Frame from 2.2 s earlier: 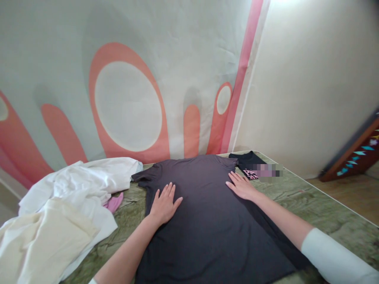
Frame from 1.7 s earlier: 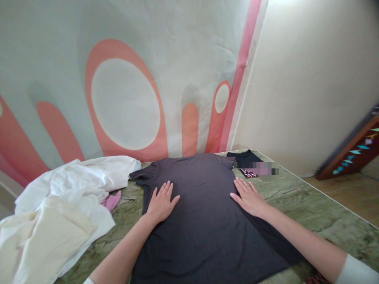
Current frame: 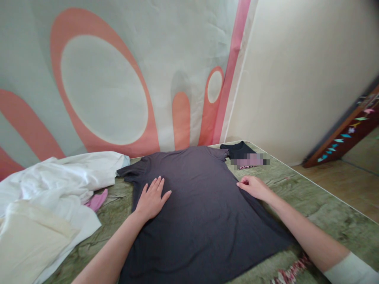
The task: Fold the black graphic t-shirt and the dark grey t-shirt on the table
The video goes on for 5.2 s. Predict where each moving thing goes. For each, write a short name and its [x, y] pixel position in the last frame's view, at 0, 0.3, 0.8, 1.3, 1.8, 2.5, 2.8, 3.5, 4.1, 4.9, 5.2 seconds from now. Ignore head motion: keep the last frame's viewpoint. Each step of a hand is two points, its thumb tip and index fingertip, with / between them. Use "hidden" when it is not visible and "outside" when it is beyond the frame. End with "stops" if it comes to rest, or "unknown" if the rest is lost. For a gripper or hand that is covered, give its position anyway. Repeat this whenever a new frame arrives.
dark grey t-shirt: [194, 209] [195, 209] [195, 209] [195, 208] [195, 208] [195, 208] [195, 208] [193, 210] [195, 211] [189, 204] [188, 195]
right hand: [239, 184]/[243, 187] [240, 183]/[243, 184] [243, 186]/[243, 182] [240, 181]/[240, 179] [235, 186]/[231, 174] [215, 180]/[214, 167] [217, 172]/[220, 162] [193, 191]/[189, 177] [211, 208]/[205, 190] [201, 188]/[201, 175] [200, 179]/[200, 169]

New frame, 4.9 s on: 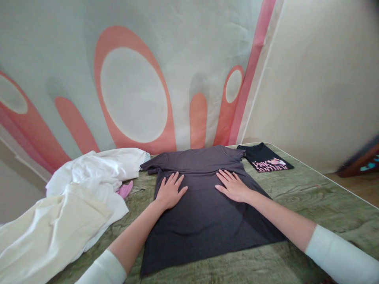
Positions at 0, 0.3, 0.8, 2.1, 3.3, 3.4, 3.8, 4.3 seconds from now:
dark grey t-shirt: [204, 201] [203, 193] [208, 194] [211, 208] [211, 205] [210, 205] [208, 205] [207, 196]
left hand: [187, 188]/[184, 176] [187, 179]/[183, 170] [180, 212]/[180, 194] outside/[203, 248] [218, 262]/[222, 225] [217, 267]/[224, 231] [210, 262]/[225, 250] [199, 163]/[198, 157]
right hand: [217, 186]/[217, 174] [216, 178]/[216, 168] [241, 199]/[238, 184] [244, 239]/[234, 213] [207, 185]/[208, 173] [208, 187]/[209, 175] [211, 194]/[212, 181] [201, 163]/[201, 157]

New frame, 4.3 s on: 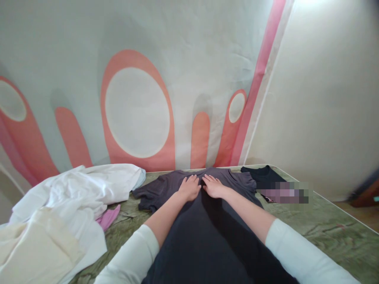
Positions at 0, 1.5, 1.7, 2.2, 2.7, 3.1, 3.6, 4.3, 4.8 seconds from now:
dark grey t-shirt: [208, 229] [207, 222] [204, 224] [204, 222] [204, 224] [203, 223] [201, 225] stops
left hand: [200, 186]/[200, 179] [189, 180]/[182, 173] [182, 179]/[176, 174] [185, 180]/[185, 175] [187, 182]/[184, 175] [181, 180]/[175, 175] [154, 191]/[150, 185] [148, 187]/[145, 190] unknown
right hand: [203, 186]/[202, 178] [214, 175]/[218, 170] [215, 175]/[218, 171] [211, 175]/[213, 170] [206, 179]/[208, 173] unknown

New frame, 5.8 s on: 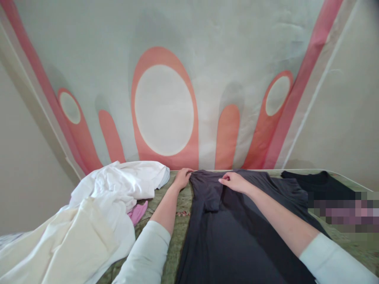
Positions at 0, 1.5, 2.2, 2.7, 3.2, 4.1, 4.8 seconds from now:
dark grey t-shirt: [237, 227] [242, 235] [249, 249] [248, 251] [253, 259] [262, 263] [271, 271]
left hand: [190, 174]/[193, 172] [195, 173]/[195, 171] [207, 206]/[210, 197] [207, 195]/[206, 184] outside/[181, 270] outside [210, 263]/[210, 251]
right hand: [220, 181]/[223, 182] [223, 183]/[223, 180] [253, 202]/[258, 191] [248, 191]/[251, 182] [221, 178]/[224, 173] [217, 170]/[218, 168] [223, 181]/[222, 171]

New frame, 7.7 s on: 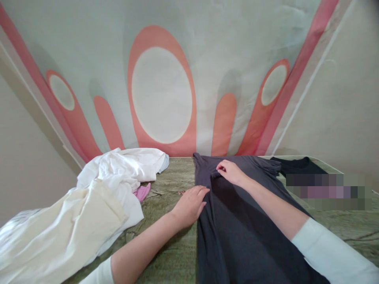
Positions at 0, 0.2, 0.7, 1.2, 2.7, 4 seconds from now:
dark grey t-shirt: [246, 217] [252, 229] [255, 237] [253, 236] [257, 234] [256, 232]
left hand: [204, 202]/[210, 191] [202, 214]/[208, 206] [205, 233]/[203, 227] [199, 228]/[199, 230] [199, 224]/[200, 225] [203, 227]/[208, 216]
right hand: [220, 170]/[217, 171] [222, 188]/[218, 190] [213, 205]/[212, 206] [211, 210]/[216, 213] [206, 212]/[209, 214] [213, 189]/[216, 192]

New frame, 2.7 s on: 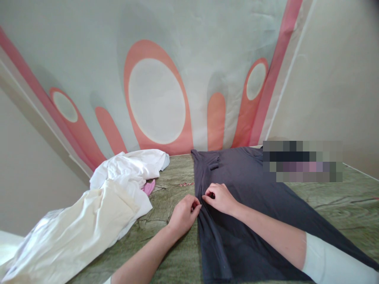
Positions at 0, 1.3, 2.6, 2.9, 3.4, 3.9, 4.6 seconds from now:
left hand: [199, 206]/[200, 207] [202, 207]/[206, 199] [199, 205]/[201, 206] [195, 202]/[198, 204] [196, 213]/[198, 214] [199, 221]/[197, 222] [200, 238]/[201, 239]
right hand: [204, 197]/[207, 199] [210, 179]/[212, 181] [208, 187]/[211, 189] [210, 186]/[211, 187] [214, 200]/[213, 202] [212, 212]/[214, 214] [221, 219]/[219, 220]

